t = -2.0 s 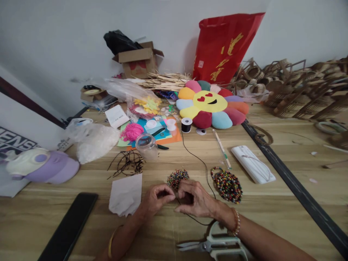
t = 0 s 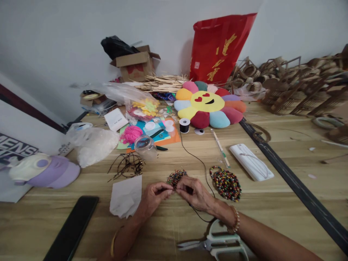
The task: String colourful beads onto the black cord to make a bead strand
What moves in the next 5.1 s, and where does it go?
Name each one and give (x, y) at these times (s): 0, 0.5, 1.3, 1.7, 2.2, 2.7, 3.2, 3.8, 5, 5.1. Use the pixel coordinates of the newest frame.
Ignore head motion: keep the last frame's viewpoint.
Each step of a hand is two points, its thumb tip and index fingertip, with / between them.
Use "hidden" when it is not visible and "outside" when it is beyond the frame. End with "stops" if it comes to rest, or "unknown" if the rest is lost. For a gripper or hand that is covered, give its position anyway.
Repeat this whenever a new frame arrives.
left hand: (172, 191)/(173, 191) (174, 193)/(173, 191) (174, 194)/(173, 193) (174, 196)/(172, 195) (174, 194)/(172, 197) (174, 194)/(172, 197) (174, 193)/(176, 193) (177, 194)/(181, 196) (171, 192)/(172, 192) (171, 193)/(173, 193)
right hand: (177, 190)/(178, 194) (178, 192)/(179, 196) (177, 192)/(178, 196) (175, 196)/(175, 196) (175, 202)/(179, 202) (175, 196)/(177, 198) (179, 183)/(180, 187) (179, 182)/(180, 187) (177, 189)/(178, 194) (178, 191)/(178, 195)

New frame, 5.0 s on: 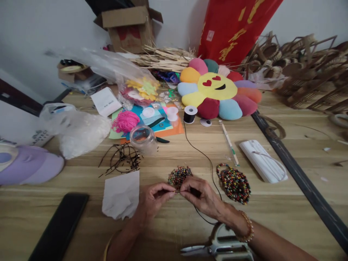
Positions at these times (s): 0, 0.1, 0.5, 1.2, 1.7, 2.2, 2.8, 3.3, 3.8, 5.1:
black cord with threaded beads: (197, 211) (200, 214) (203, 218) (202, 214) (203, 208) (224, 192) (221, 189) stops
left hand: (174, 194)/(175, 193) (175, 195)/(176, 194) (176, 195)/(178, 195) (179, 191)/(178, 190) (180, 184)/(178, 183) (181, 188)/(178, 186) (177, 194)/(175, 191) (179, 196)/(177, 192) (180, 197)/(178, 194) (179, 199)/(176, 199)
right hand: (182, 192)/(182, 197) (182, 193)/(182, 198) (184, 194)/(184, 199) (188, 191)/(187, 196) (192, 186)/(188, 188) (188, 192)/(185, 195) (186, 195)/(184, 197) (184, 196)/(183, 198) (184, 197)/(182, 199) (181, 203)/(180, 203)

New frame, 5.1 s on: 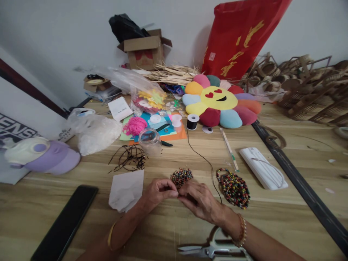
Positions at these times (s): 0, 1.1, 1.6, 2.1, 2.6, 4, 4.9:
black cord with threaded beads: (216, 190) (197, 208) (201, 213) (202, 217) (202, 217) (202, 218) (192, 217)
left hand: (179, 195)/(176, 196) (175, 190)/(179, 189) (174, 187)/(175, 187) (176, 189)/(176, 188) (176, 189)/(176, 187) (178, 195)/(175, 196) (177, 194)/(174, 196)
right hand: (180, 199)/(179, 198) (186, 182)/(186, 187) (184, 188)/(184, 192) (184, 191)/(184, 195) (184, 192)/(184, 196) (179, 199)/(178, 197) (181, 197)/(180, 198)

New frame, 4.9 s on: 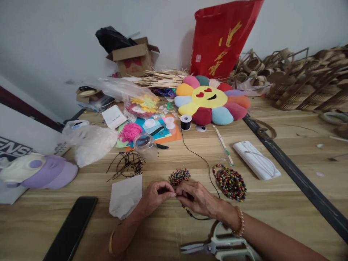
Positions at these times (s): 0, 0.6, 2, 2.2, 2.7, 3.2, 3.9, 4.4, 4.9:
left hand: (175, 194)/(173, 197) (174, 191)/(179, 191) (174, 192)/(174, 191) stops
right hand: (179, 197)/(178, 198) (180, 189)/(181, 195) (181, 192)/(182, 197) stops

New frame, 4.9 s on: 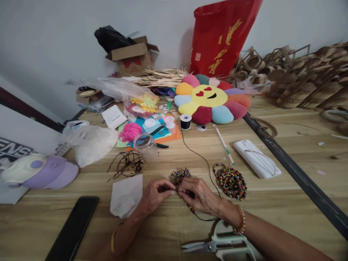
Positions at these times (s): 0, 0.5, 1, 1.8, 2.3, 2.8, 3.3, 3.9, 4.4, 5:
black cord with threaded beads: (194, 212) (194, 212) (194, 212) (194, 213) (192, 212) (193, 212) (197, 206) (198, 207) stops
left hand: (175, 192)/(175, 192) (175, 194)/(175, 192) (176, 195)/(175, 194) (176, 194)/(176, 197) (175, 191)/(174, 196) (175, 190)/(174, 194) (170, 183)/(169, 183) (172, 186)/(174, 186) (173, 187)/(175, 188) (173, 190)/(173, 190)
right hand: (181, 192)/(181, 197) (180, 192)/(181, 198) (179, 193)/(179, 196) (178, 197)/(177, 195) (185, 183)/(184, 189) (178, 195)/(178, 196) (182, 181)/(184, 186) (180, 182)/(183, 184) (182, 188)/(184, 190) (182, 190)/(184, 195)

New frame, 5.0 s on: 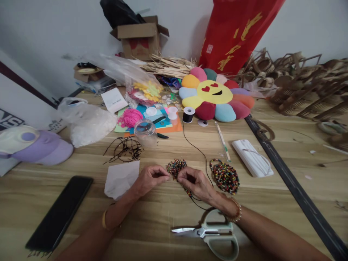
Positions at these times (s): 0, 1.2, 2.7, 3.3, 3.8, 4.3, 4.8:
black cord with threaded beads: (192, 198) (194, 204) (195, 206) (185, 205) (186, 205) (188, 202) (189, 200)
left hand: (170, 178)/(169, 178) (171, 182)/(171, 182) (173, 184)/(171, 186) (172, 184)/(171, 186) (172, 184)/(172, 185) (172, 181)/(171, 183) (169, 174)/(171, 174)
right hand: (179, 178)/(180, 183) (178, 183)/(178, 187) (176, 186)/(175, 188) (174, 194)/(178, 190) (175, 189)/(176, 188) (177, 183)/(175, 186) (179, 178)/(180, 183)

